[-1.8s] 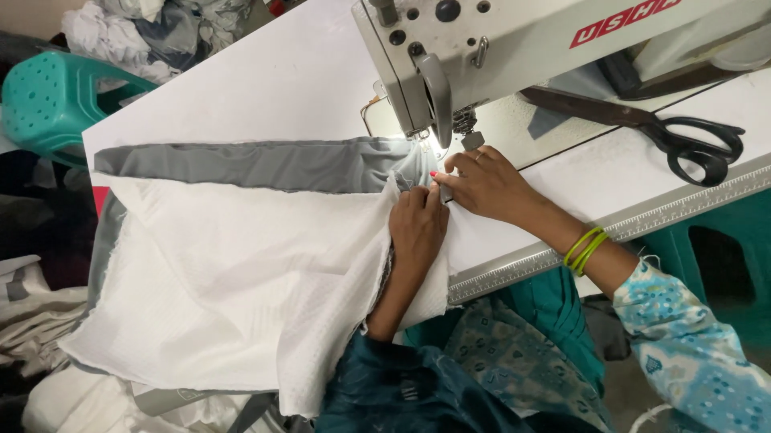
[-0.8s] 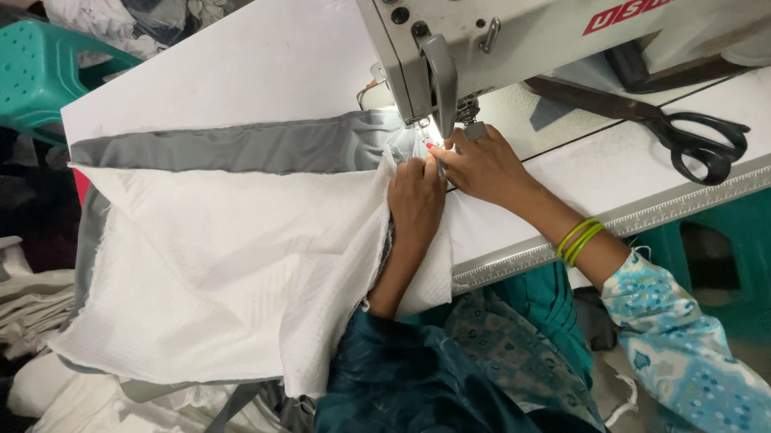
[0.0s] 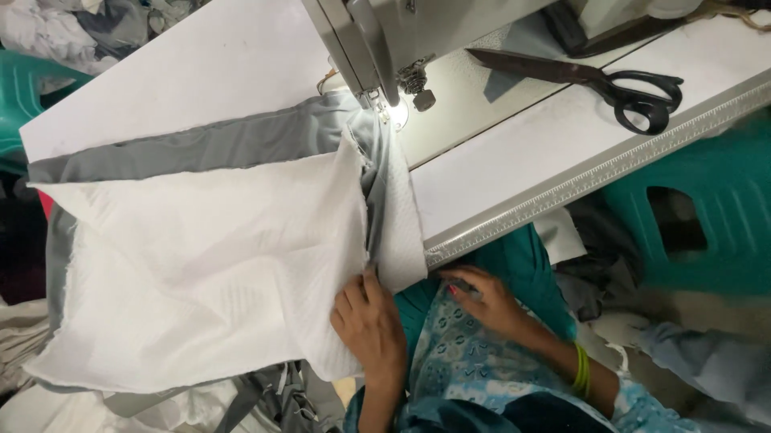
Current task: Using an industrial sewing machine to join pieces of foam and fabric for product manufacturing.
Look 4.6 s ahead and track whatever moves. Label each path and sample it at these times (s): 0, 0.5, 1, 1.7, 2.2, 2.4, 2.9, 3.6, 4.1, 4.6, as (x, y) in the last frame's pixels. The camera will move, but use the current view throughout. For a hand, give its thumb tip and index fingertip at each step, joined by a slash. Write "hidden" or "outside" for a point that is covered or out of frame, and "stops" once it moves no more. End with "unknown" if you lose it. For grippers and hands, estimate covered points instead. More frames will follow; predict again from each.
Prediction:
grey and white fabric cover: (223, 250) (225, 243) (223, 253) (218, 260) (227, 237) (225, 241) (232, 251) (234, 254) stops
left hand: (377, 287)/(367, 268) (339, 313)/(302, 303) (207, 304)/(204, 282) (165, 239)/(151, 213) (186, 244)/(171, 225) (253, 321)/(231, 322) (366, 357)/(364, 350) (402, 362)/(397, 358) (420, 357)/(416, 348) (421, 356)/(416, 347)
right hand: (453, 293)/(444, 273) (422, 317)/(412, 294) (355, 300)/(341, 252) (345, 355)/(336, 342) (340, 297)/(331, 298) (366, 311)/(357, 311) (398, 329)/(393, 334) (427, 319)/(427, 321) (430, 322)/(418, 321) (434, 322)/(419, 323)

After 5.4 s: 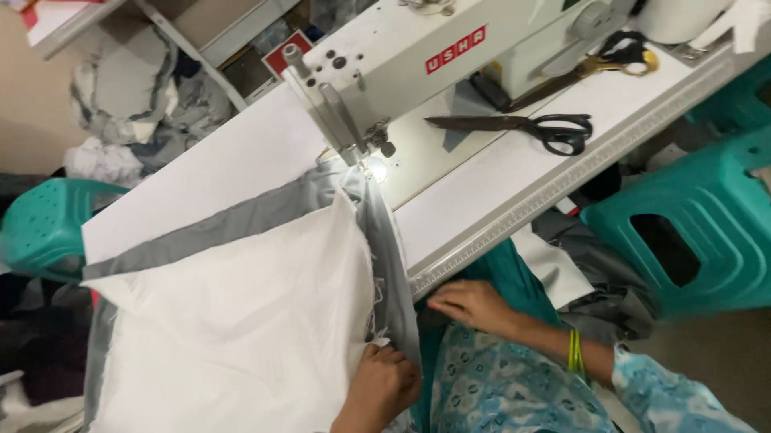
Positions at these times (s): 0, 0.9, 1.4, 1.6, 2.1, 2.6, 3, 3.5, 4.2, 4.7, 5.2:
grey and white fabric cover: (247, 319) (251, 288) (258, 287) (255, 281) (255, 285) (255, 279) (253, 281) (256, 273) (262, 274) (262, 265) (257, 283)
left hand: (412, 378)/(408, 379) (398, 371)/(392, 367) (400, 318)/(397, 313) (397, 316)/(396, 311) (392, 311)/(394, 303) (389, 310)/(387, 306) (381, 317)/(384, 309) (378, 293)/(381, 285) (382, 280)/(385, 276) (385, 288)/(388, 283) (428, 345)/(424, 333)
right hand: (436, 308)/(433, 300) (427, 211)/(396, 208) (428, 215)/(404, 211) (428, 214)/(402, 210) (417, 205)/(397, 204) (418, 219)/(404, 218) (421, 225)/(404, 222) (427, 209)/(398, 206) (416, 174)/(407, 164) (410, 184)/(394, 176) (437, 235)/(408, 237)

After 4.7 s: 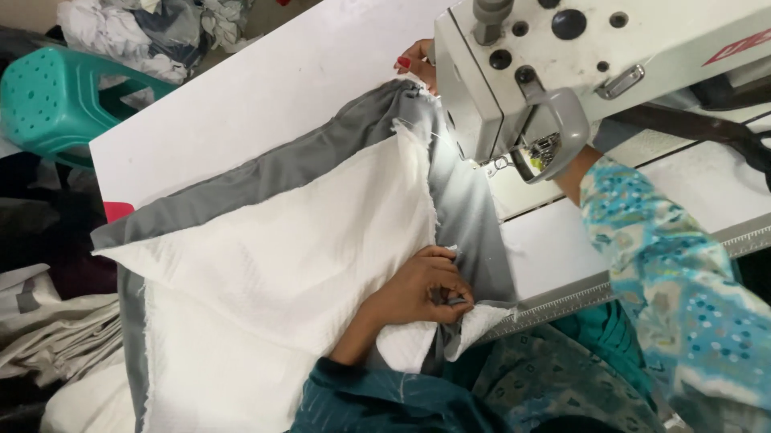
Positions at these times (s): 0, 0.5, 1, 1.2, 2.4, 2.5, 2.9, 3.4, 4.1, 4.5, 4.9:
grey and white fabric cover: (295, 259) (296, 295) (325, 305) (319, 301) (296, 274) (295, 270) (297, 265) (307, 275) (295, 273) (290, 263) (283, 246)
left hand: (465, 313)/(468, 304) (516, 391)/(513, 377) (515, 381)/(516, 374) (512, 381)/(514, 374) (489, 356)/(491, 346) (487, 338)/(489, 330) (521, 326)/(518, 312) (510, 312)/(505, 307) (526, 311)/(523, 306) (514, 280)/(511, 276) (493, 238)/(489, 232)
right hand: (491, 155)/(472, 141) (539, 246)/(502, 248) (526, 265)/(511, 257) (525, 252)/(502, 250) (526, 234)/(491, 233) (522, 220)/(489, 220) (517, 217)/(483, 215) (529, 257)/(498, 256) (531, 258)/(505, 255) (524, 231)/(493, 227) (519, 192)/(477, 194)

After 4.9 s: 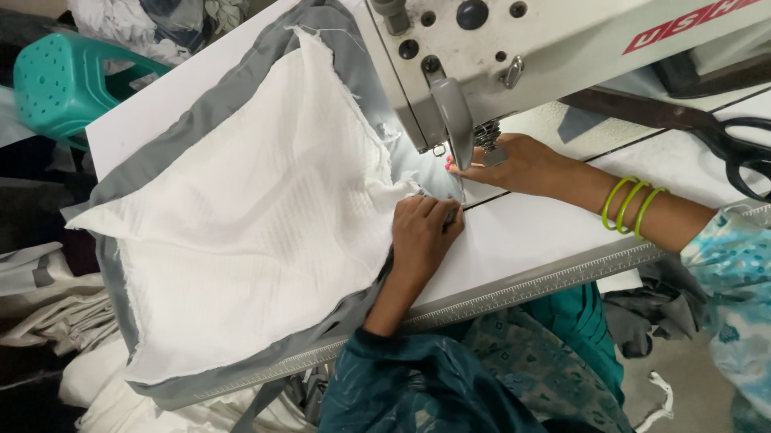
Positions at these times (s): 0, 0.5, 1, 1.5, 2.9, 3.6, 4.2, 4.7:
grey and white fabric cover: (259, 216) (252, 213) (250, 207) (247, 203) (244, 190) (208, 218) (216, 253) (232, 265)
black tailor's scissors: (701, 124) (701, 124) (701, 124) (701, 124) (701, 124) (694, 107) (645, 248) (513, 307)
left hand: (460, 214)/(455, 208) (461, 222)/(459, 207) (455, 194)/(451, 186) (454, 200)/(453, 176) (441, 176)/(442, 154) (403, 138)/(403, 123) (345, 231)/(332, 224) (309, 252)/(239, 241)
right hand: (494, 170)/(452, 172) (494, 192)/(458, 191) (485, 171)/(458, 167) (466, 160)/(468, 154) (484, 160)/(459, 151) (728, 139)/(727, 107) (683, 260)/(674, 303) (536, 310)/(542, 339)

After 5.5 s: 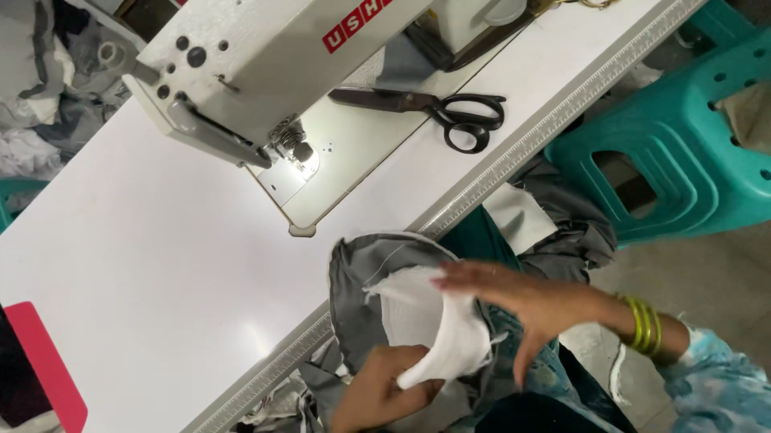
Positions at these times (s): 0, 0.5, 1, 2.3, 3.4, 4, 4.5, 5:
grey and white fabric cover: (416, 319) (654, 239) hidden (763, 130) (763, 130) (763, 130) hidden hidden
white quilted foam panel: (518, 216) (518, 216) (518, 216) (563, 249) (392, 335) (425, 352) (245, 341) (165, 374)
left hand: (440, 381)/(442, 368) (470, 310)/(464, 278) (440, 273)/(436, 249) (430, 266)/(439, 251) unknown
right hand: (513, 373)/(446, 274) (702, 259)/(694, 218) unknown

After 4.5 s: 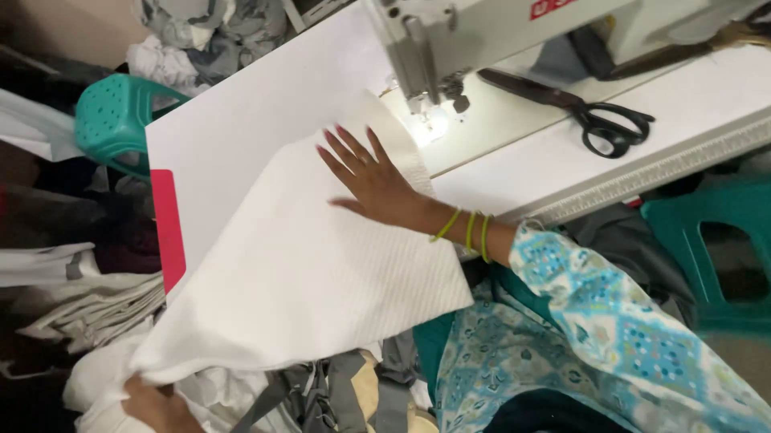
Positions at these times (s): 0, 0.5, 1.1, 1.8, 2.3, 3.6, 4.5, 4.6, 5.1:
white quilted foam panel: (319, 265) (263, 254) (332, 244) (307, 246) (344, 239) (334, 233) (335, 219) (334, 224) (379, 232)
left hand: (153, 384)/(159, 374) (82, 339)/(59, 326) (198, 271)/(190, 278) (202, 276)/(203, 275) (218, 243)/(208, 239) (196, 262)/(199, 269) (201, 271)/(206, 276) (209, 276)/(213, 282) (209, 259)/(204, 273)
right hand: (333, 198)/(323, 142) (378, 219)/(370, 176) (390, 211)/(366, 171) (387, 210)/(366, 173) (388, 211)/(371, 174) (459, 157)/(474, 149) (479, 124)/(488, 144) (474, 126)/(483, 142) (360, 208)/(388, 168)

